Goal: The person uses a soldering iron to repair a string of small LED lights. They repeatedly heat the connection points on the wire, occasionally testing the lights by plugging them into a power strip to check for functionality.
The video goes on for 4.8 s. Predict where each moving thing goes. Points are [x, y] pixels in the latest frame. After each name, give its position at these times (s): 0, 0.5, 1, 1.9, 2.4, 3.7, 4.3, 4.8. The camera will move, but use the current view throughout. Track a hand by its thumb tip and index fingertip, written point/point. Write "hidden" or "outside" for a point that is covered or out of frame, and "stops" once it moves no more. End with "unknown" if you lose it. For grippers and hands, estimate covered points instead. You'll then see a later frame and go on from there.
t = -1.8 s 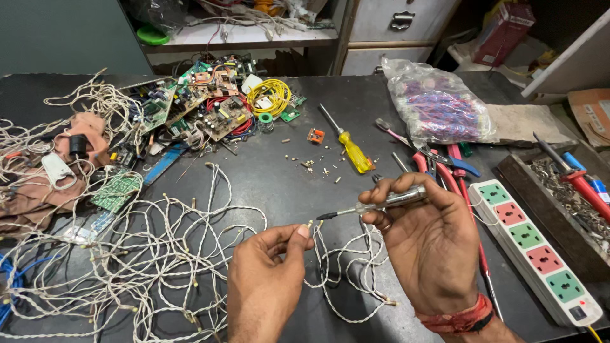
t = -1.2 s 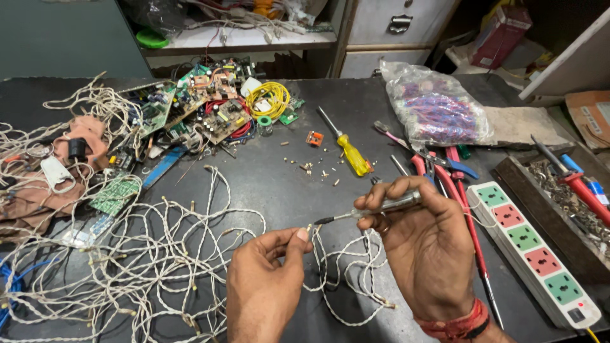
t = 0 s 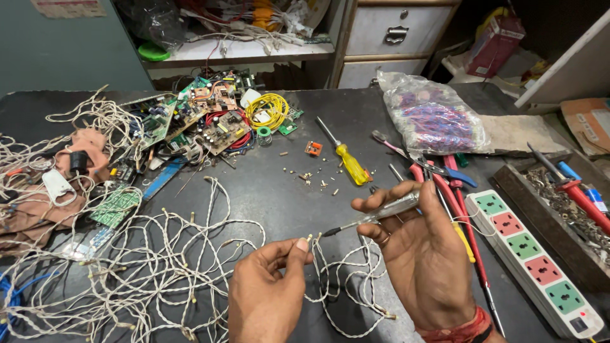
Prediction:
clear-handled tester screwdriver: [372, 216] [373, 218] [370, 219] [370, 221] [368, 222] [374, 256] [377, 251] [397, 217]
left hand: [304, 239]/[305, 249] [304, 241]/[304, 251] [303, 242]/[304, 253] [305, 243]/[302, 249] [306, 244]/[301, 247] [322, 245]/[315, 237] [322, 242]/[315, 239] [310, 242]/[304, 246]
right hand: [437, 186]/[396, 195] [433, 192]/[401, 204] [431, 192]/[397, 204] [430, 193]/[396, 206] [428, 195]/[393, 207] [338, 243]/[335, 238] [348, 226]/[341, 232] [458, 190]/[428, 199]

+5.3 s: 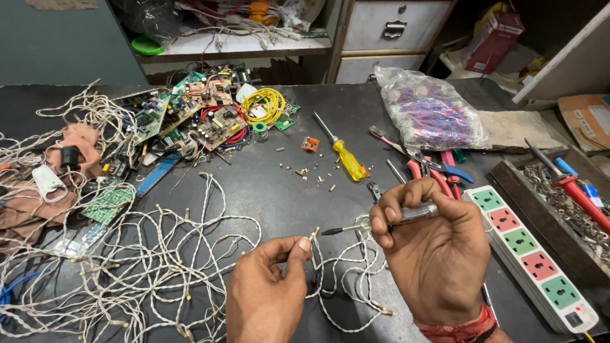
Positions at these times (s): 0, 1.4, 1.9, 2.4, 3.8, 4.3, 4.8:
clear-handled tester screwdriver: [383, 220] [373, 212] [377, 212] [374, 216] [368, 209] stops
right hand: [445, 193]/[414, 205] [432, 180]/[392, 185] [435, 180]/[401, 189] [428, 186]/[397, 192] [428, 177]/[395, 188] [426, 177]/[392, 189] [421, 176]/[389, 190]

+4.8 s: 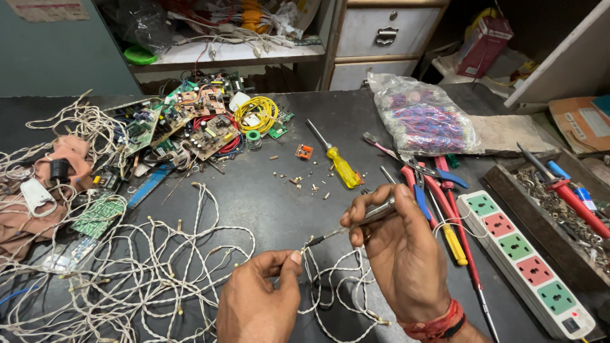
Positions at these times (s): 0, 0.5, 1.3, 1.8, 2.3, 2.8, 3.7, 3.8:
right hand: [408, 189]/[377, 203] [409, 188]/[377, 202] [410, 189]/[378, 203] [410, 191]/[379, 204] [407, 195]/[374, 209] [403, 204]/[369, 216] [411, 195]/[369, 207] [413, 195]/[371, 207]

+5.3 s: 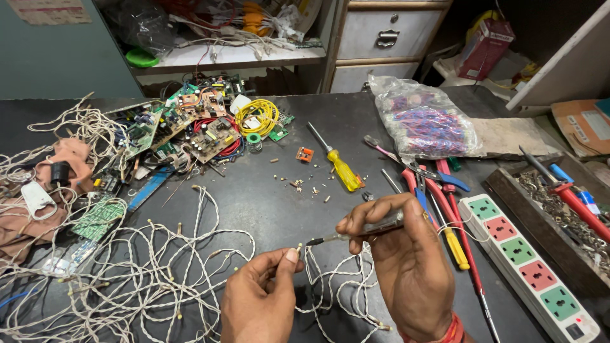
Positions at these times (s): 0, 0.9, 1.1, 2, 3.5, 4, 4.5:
clear-handled tester screwdriver: [356, 232] [351, 232] [351, 225] [352, 222] [513, 230] [513, 228] [528, 216]
white twisted LED light string: [306, 261] [305, 262] [304, 261] [304, 259] [295, 252] stops
left hand: [296, 251]/[296, 259] [297, 253]/[294, 258] [295, 253]/[293, 261] [292, 251]/[287, 254] [288, 250]/[285, 250] [291, 249]/[286, 250] [290, 250]/[291, 249]
right hand: [421, 206]/[376, 219] [411, 203]/[367, 217] [412, 195]/[371, 206] [411, 193]/[372, 203] [488, 238]/[513, 253] [488, 235]/[512, 242] [494, 220]/[540, 220]

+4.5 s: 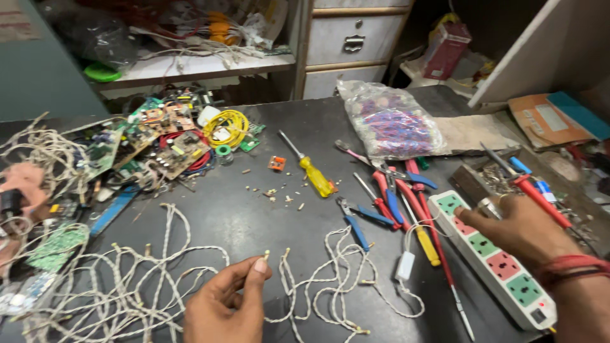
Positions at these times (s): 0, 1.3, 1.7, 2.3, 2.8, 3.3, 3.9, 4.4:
clear-handled tester screwdriver: [491, 210] [302, 271] [313, 267] [331, 249] [329, 253] [354, 233] [344, 238] [342, 240]
white twisted LED light string: [267, 265] [265, 270] [276, 267] [273, 272] [282, 272] [282, 272] [291, 280] [294, 284]
left hand: [262, 263]/[263, 262] [245, 268]/[241, 265] [238, 280]/[221, 247] [279, 275]/[268, 266] [287, 274]/[277, 259] [283, 272]/[276, 270] [292, 281]/[282, 278] [295, 285]/[287, 286]
right hand: [461, 216]/[503, 213] [286, 279]/[288, 271] [282, 275]/[290, 271] [298, 256]/[300, 259] [296, 260]/[295, 263] [392, 189]/[371, 206] [394, 195]/[378, 217] [397, 199]/[376, 221]

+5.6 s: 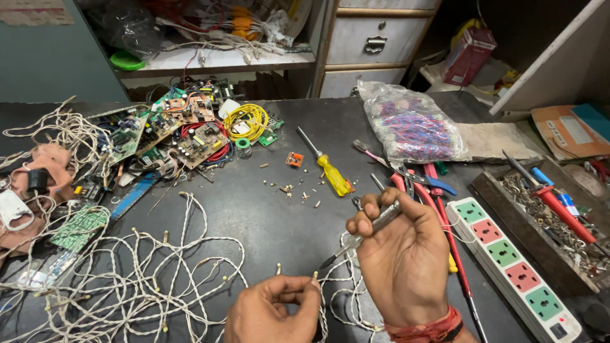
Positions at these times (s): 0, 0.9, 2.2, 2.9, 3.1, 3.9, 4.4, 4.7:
clear-handled tester screwdriver: [362, 235] [366, 237] [371, 245] [370, 248] [370, 248] [365, 247] [361, 240] [361, 239]
right hand: [409, 198]/[389, 203] [421, 199]/[405, 210] [439, 206]/[424, 231] [439, 210]/[423, 237] [437, 210]/[423, 237] [425, 208]/[411, 234] [408, 197]/[394, 211] [405, 195]/[393, 209]

